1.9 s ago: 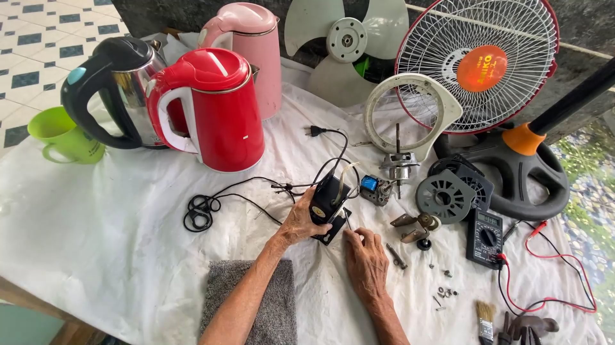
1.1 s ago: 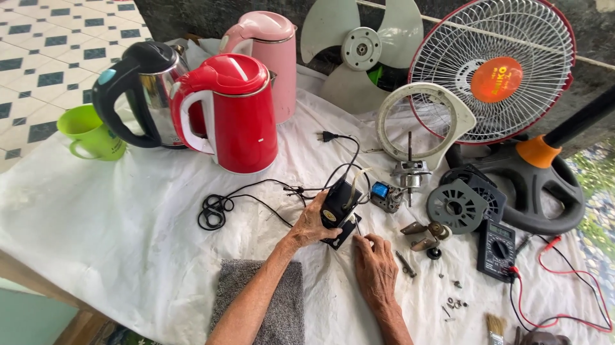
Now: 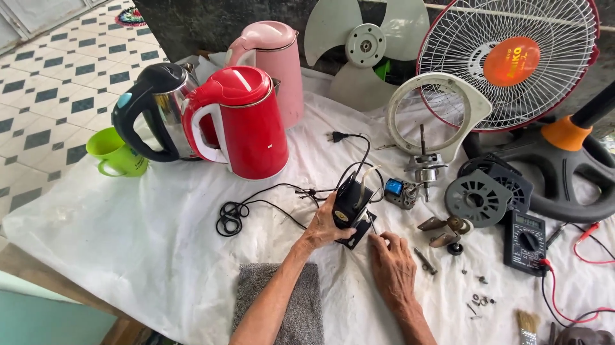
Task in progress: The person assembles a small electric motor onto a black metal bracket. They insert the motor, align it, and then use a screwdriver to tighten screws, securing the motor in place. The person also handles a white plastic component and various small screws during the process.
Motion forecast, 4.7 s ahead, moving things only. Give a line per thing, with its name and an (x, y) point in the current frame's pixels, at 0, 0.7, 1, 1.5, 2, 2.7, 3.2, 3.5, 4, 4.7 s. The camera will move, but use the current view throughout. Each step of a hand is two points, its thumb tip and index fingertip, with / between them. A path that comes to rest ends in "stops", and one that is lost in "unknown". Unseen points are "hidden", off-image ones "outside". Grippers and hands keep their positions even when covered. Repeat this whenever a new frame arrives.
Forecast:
slim clear-handled screwdriver: (379, 236) (377, 238) (377, 237) (377, 237) (377, 237) (378, 237) (378, 236) (379, 237) (379, 241) (384, 262)
left hand: (354, 232)/(333, 191) (354, 231)/(339, 190) (355, 231)/(348, 194) (355, 230)/(349, 194) (355, 230)/(344, 190) (355, 230)/(347, 192) (355, 229)/(349, 192) (356, 229)/(350, 192) (357, 230)/(350, 192) (357, 229)/(349, 186)
right hand: (371, 244)/(373, 236) (372, 244)/(371, 237) (373, 244)/(371, 238) (372, 244)/(372, 238) (372, 244)/(371, 237) (372, 244)/(371, 237) (373, 244)/(372, 237) (373, 244)/(372, 236) (375, 240)/(377, 230) (365, 223)/(374, 220)

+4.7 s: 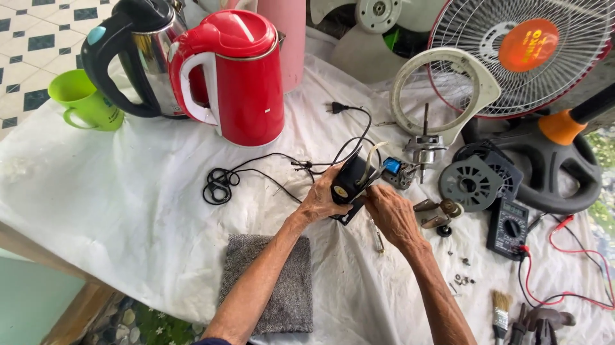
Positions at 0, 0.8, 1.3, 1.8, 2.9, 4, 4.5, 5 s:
slim clear-handled screwdriver: (378, 239) (378, 239) hidden hidden hidden (373, 221) (386, 221) (386, 208)
right hand: (363, 201)/(372, 199) (363, 196)/(368, 198) (365, 200)/(368, 193) (363, 199)/(368, 198) (365, 199)/(367, 203) (368, 228)/(372, 216) (389, 230)/(387, 217) (394, 228)/(390, 215)

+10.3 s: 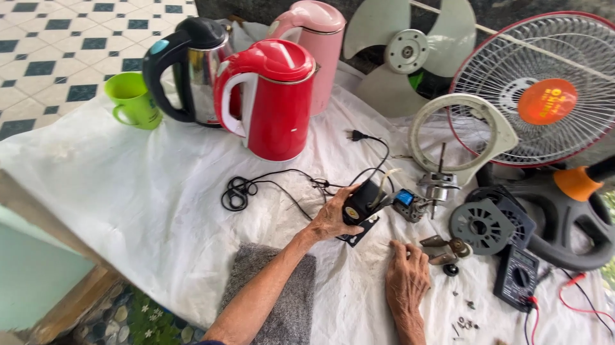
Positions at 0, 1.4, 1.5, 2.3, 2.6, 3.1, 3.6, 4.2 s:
right hand: (398, 256)/(394, 242) (398, 255)/(395, 244) (396, 253)/(395, 244) (397, 253)/(394, 242) (399, 257)/(395, 237) (467, 182)/(522, 164) (379, 224)/(385, 212) (367, 227)/(371, 217)

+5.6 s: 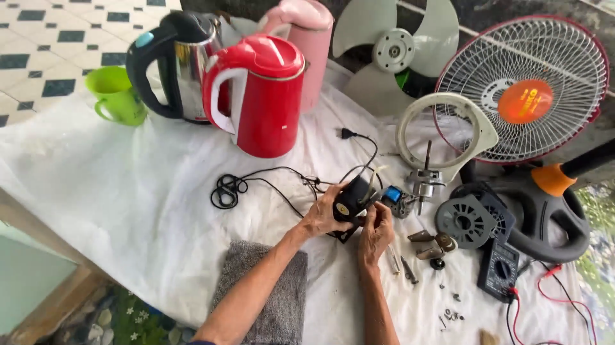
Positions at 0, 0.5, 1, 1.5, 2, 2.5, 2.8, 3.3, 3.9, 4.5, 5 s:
left hand: (356, 225)/(348, 180) (352, 229)/(350, 181) (351, 228)/(351, 181) (352, 228)/(351, 181) (351, 228)/(351, 181) (352, 224)/(349, 179) (350, 224)/(347, 185) (357, 227)/(352, 190) (358, 228)/(350, 191) (352, 227)/(347, 190) (352, 228)/(346, 196)
right hand: (374, 207)/(374, 204) (372, 203)/(368, 208) (370, 206)/(362, 214) (368, 205)/(361, 214) (369, 205)/(361, 214) (369, 204)/(361, 213) (368, 207)/(362, 210) (370, 206)/(363, 211) (372, 205)/(364, 212) (370, 207)/(358, 219) (369, 206)/(359, 220)

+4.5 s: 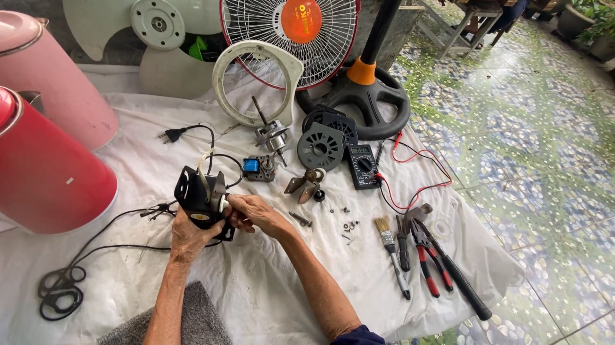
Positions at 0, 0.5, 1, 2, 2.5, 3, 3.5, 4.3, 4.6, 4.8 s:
black electric motor with bracket: (201, 197) (204, 196) (205, 198) (214, 196) (213, 196) (211, 197) (209, 196) (213, 192) (207, 198) (205, 196)
left hand: (228, 223)/(201, 194) (230, 223)/(205, 199) (225, 222)/(200, 198) (228, 222)/(200, 185) (227, 220)/(199, 185) (231, 222)/(197, 180) (197, 213)/(194, 185) (199, 209)/(199, 191) (226, 220)/(196, 195) (224, 216)/(195, 198)
right hand: (228, 196)/(227, 214) (228, 195)/(228, 213) (226, 201)/(229, 212) (227, 207)/(233, 213) (227, 209)/(236, 211) (209, 227)/(231, 188) (223, 212)/(229, 190) (219, 219)/(235, 191) (218, 217)/(231, 191) (227, 212)/(229, 192)

